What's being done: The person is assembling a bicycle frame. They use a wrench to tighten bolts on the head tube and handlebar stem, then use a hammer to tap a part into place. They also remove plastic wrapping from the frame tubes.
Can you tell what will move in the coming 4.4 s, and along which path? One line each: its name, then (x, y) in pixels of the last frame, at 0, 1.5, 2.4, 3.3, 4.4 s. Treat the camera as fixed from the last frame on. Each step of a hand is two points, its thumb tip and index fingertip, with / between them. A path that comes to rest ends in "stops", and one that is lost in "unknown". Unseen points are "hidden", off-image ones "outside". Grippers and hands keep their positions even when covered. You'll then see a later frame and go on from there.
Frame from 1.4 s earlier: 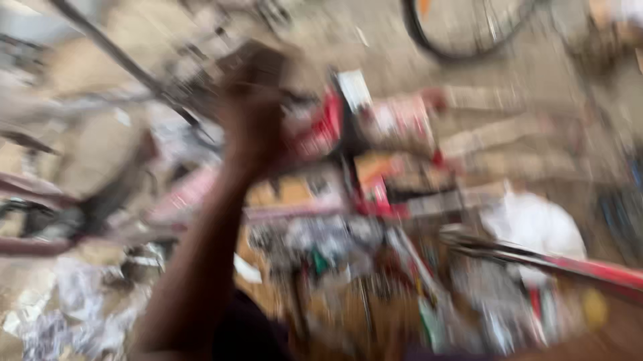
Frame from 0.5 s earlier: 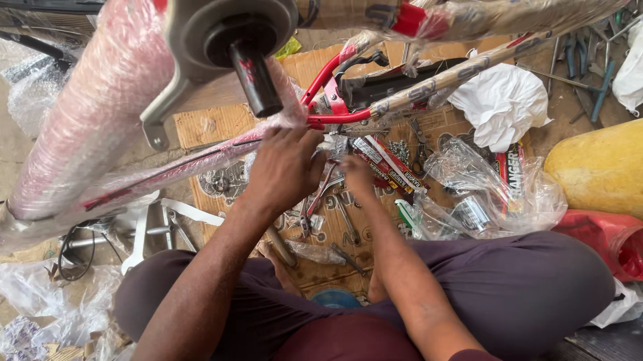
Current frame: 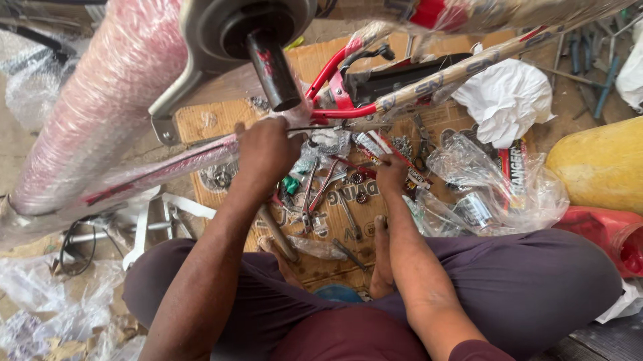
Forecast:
black lock ring: hidden hidden outside (379, 133) (397, 180)
left hand: (304, 138)/(289, 134) (311, 159)/(301, 137) outside (322, 220)/(298, 123) (362, 220)/(390, 180)
right hand: (383, 163)/(380, 159) (267, 189)/(270, 165) outside (409, 99)/(394, 95) (431, 188)/(324, 124)

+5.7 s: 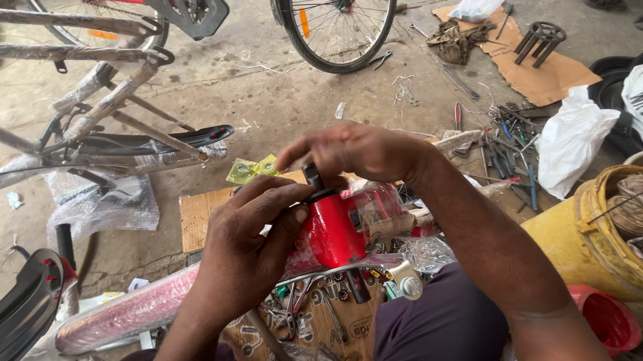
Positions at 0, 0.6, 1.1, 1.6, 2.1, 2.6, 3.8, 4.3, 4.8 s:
black lock ring: (320, 195) (312, 196) (316, 194) (322, 193) (326, 186) (331, 179) (336, 177) (340, 170) hidden
left hand: (304, 211)/(309, 191) (298, 209)/(304, 190) (303, 207)/(309, 188) (303, 209)/(307, 189) (298, 207)/(301, 188) (294, 207)/(295, 189) (297, 207)/(280, 163) (300, 191)/(284, 158) (207, 150)/(199, 131)
right hand: (320, 167)/(281, 168) (311, 136)/(279, 167) (317, 139)/(281, 160) (314, 151)/(280, 166) (319, 182)/(285, 178) (315, 170)/(282, 168) (324, 173)/(297, 164) (323, 156)/(313, 146) (331, 226)/(325, 217)

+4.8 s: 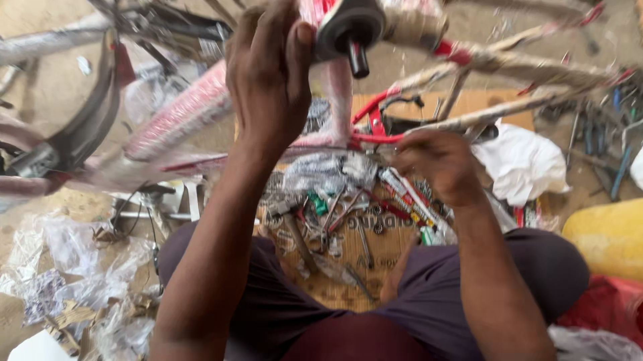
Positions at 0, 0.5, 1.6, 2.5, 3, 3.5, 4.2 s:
steel punch: (357, 282) (357, 282) (345, 259) hidden hidden hidden (41, 115)
left hand: (301, 25)/outside (326, 126)/(325, 120) (331, 167)/(330, 160) (275, 154)/(279, 150) (276, 188)/(284, 176) (282, 181)/(279, 172) (276, 165)/(278, 164)
right hand: (406, 156)/(402, 144) (343, 209)/(343, 202) (342, 237)/(344, 235) (264, 204)/(267, 189) (271, 201)/(269, 189) (305, 176)/(300, 177) (301, 233)/(299, 231)

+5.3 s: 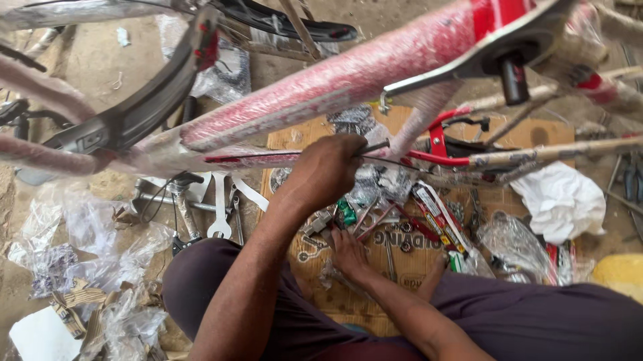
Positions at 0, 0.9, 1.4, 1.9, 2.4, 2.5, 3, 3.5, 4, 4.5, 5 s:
steel punch: (366, 149) (333, 156) outside outside outside outside outside outside outside outside outside
hammer with wooden handle: (323, 227) (343, 227) (564, 225) outside hidden hidden hidden hidden hidden hidden hidden
left hand: (357, 159)/(360, 155) (358, 149)/(365, 136) outside outside outside outside outside outside outside outside outside
right hand: (333, 246)/(334, 233) (325, 231)/(330, 224) (500, 246)/(530, 194) outside outside outside outside outside outside unknown

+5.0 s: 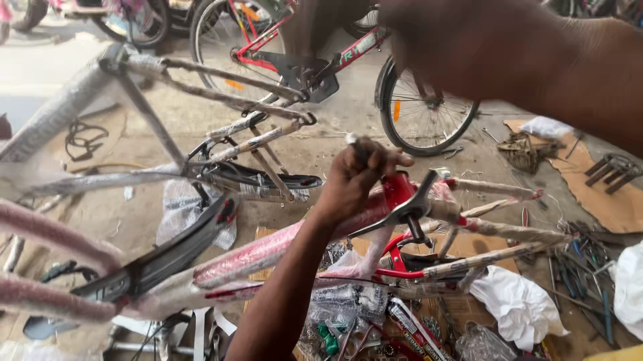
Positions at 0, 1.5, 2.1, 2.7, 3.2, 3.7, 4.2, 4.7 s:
hammer with wooden handle: (321, 20) outside outside hidden hidden hidden hidden hidden
large metal scissors: hidden hidden hidden hidden hidden (473, 352) (560, 360) (519, 360)
left hand: (384, 162)/(377, 168) (346, 346)/(341, 339) (368, 332)/(372, 328) (422, 340)/(421, 334) (426, 334)/(425, 330) (428, 336)/(429, 335) (516, 330)/(516, 309) (494, 347)/(490, 346)
right hand: (428, 43)/(438, 47) outside/(372, 359) (429, 335)/(428, 330) (445, 335)/(441, 332) (441, 348)/(444, 334) (482, 350)/(468, 343) outside outside

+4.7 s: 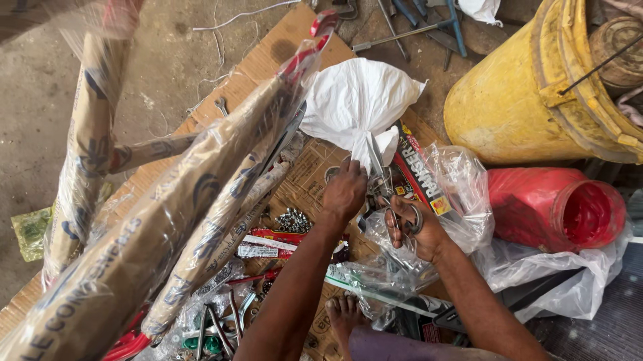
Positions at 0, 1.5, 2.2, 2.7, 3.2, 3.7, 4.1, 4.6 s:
large metal scissors: (387, 189) (373, 201) (352, 238) hidden hidden hidden hidden hidden
white cloth: (357, 103) (356, 105) (358, 114) (357, 116) (357, 128) (348, 135) stops
clear plastic bag of metal parts: (437, 211) (437, 211) (423, 225) (412, 240) stops
left hand: (362, 179)/(360, 177) (349, 186)/(351, 183) (338, 192)/(342, 184) (340, 189)/(333, 193) (330, 182)/(327, 186) (329, 195)/(321, 194) (335, 199)/(327, 200) (323, 177)/(320, 183)
right hand: (399, 197)/(381, 201) (361, 234)/(364, 219) (362, 267)/(356, 250) (367, 121)/(370, 120) (366, 79)/(375, 73) (400, 76)/(409, 75) (355, 198)/(375, 193) (379, 190)/(388, 195)

